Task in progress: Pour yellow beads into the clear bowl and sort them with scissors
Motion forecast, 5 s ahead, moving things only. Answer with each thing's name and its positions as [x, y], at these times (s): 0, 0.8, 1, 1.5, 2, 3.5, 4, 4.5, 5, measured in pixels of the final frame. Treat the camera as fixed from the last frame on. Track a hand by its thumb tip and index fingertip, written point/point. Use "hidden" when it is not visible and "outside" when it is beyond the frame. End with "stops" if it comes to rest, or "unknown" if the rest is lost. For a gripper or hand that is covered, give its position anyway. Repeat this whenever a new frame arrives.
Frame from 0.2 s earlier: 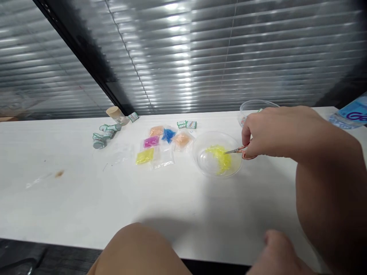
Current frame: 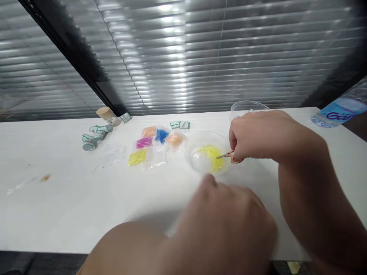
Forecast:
rose-gold scissors: [228, 155] [226, 155] [227, 154] [227, 157] [226, 160] [251, 134] [254, 132] [260, 133] [262, 135]
clear plastic bowl: [208, 154] [217, 160] [217, 160] [218, 166] [218, 162] [220, 165] stops
loose yellow beads: [213, 156] [219, 157] [220, 157] [219, 161] [215, 158] [222, 162] stops
right hand: [238, 158]/[240, 150] [237, 158]/[237, 152] [236, 157]/[238, 150] [237, 160]/[238, 153] [236, 162]/[240, 156] [264, 133]/[259, 135] [268, 136]/[259, 131] [273, 143]/[262, 135] [275, 145]/[261, 136]

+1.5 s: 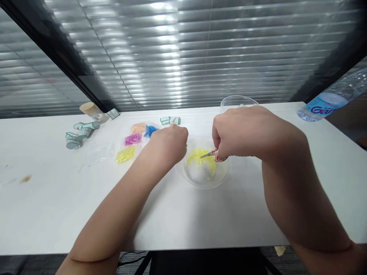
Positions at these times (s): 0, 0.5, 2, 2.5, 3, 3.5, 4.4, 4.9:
rose-gold scissors: [213, 153] [211, 156] [234, 129] [237, 127] [241, 128] [243, 130] [245, 133] [242, 135]
left hand: [183, 145]/[178, 145] [173, 149]/[178, 148] [204, 141]/[190, 135] [204, 135]/[193, 137] [205, 135]/[194, 139] [206, 137]/[196, 140] [208, 141]/[201, 138] [206, 144]/[199, 142]
right hand: [221, 155]/[223, 148] [220, 158]/[225, 151] [246, 128]/[242, 130] [248, 132]/[242, 127] [252, 138]/[244, 130] [254, 140]/[243, 131] [256, 139]/[244, 136] [252, 141]/[243, 140]

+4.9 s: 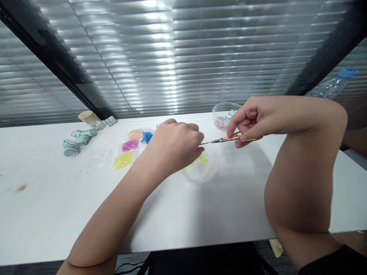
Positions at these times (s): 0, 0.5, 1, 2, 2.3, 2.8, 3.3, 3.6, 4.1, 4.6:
rose-gold scissors: [228, 139] [227, 139] [227, 139] [226, 136] [226, 137] [226, 136] [228, 129] stops
left hand: [199, 147]/[193, 146] [198, 147]/[189, 149] [198, 147]/[190, 150] [194, 145]/[188, 149] [193, 144]/[187, 150] [197, 146]/[183, 155] [192, 155]/[197, 159] [194, 155]/[198, 159] [191, 160]/[198, 163] [199, 157]/[193, 162]
right hand: [236, 144]/[230, 143] [238, 144]/[230, 145] [238, 145]/[230, 145] [230, 143]/[232, 138] [229, 142]/[232, 139] [229, 142]/[232, 138] [232, 135]/[235, 132] stops

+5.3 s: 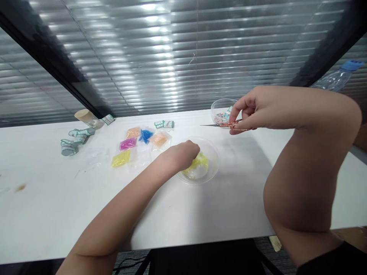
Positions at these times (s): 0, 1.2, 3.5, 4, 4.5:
rose-gold scissors: [227, 125] [227, 123] hidden hidden [226, 115]
left hand: [188, 158]/[192, 162] [181, 155]/[191, 157] [190, 155]/[200, 155] [189, 152]/[197, 155] [194, 152]/[198, 153]
right hand: [228, 130]/[236, 127] [229, 129]/[247, 126] unknown

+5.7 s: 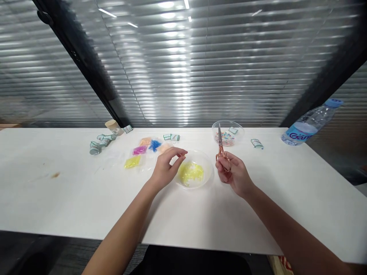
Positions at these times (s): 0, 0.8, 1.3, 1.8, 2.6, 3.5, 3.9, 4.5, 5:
rose-gold scissors: [221, 150] [203, 181] [201, 178] stops
left hand: [184, 157]/[186, 155] [187, 157]/[183, 150] [190, 160]/[187, 152] [189, 159]/[184, 152] [188, 158]/[184, 150] [189, 161]/[188, 153] [189, 161]/[187, 151] [189, 159]/[182, 146] [189, 161]/[190, 161]
right hand: [218, 158]/[220, 163] [201, 191]/[207, 200] [198, 186]/[206, 194] [199, 185]/[209, 192] [198, 185]/[206, 192] [198, 187]/[205, 197] [198, 187]/[205, 196] [198, 189]/[205, 197] [198, 191]/[206, 197]

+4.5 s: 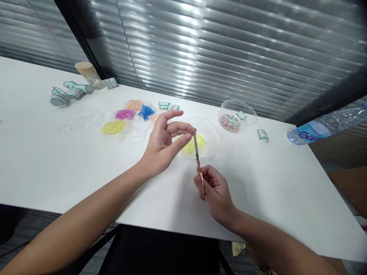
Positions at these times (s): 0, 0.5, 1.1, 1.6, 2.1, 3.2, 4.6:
left hand: [191, 138]/[185, 117] [192, 140]/[193, 139] [190, 139]/[191, 140] [191, 139]/[190, 140] [190, 138]/[190, 139] [189, 137]/[188, 138] [187, 136]/[186, 136]
right hand: [194, 175]/[200, 184] [194, 177]/[201, 184] [194, 177]/[203, 185] [193, 177]/[201, 184] [193, 177]/[202, 184] [197, 173]/[201, 184] [200, 175]/[209, 185]

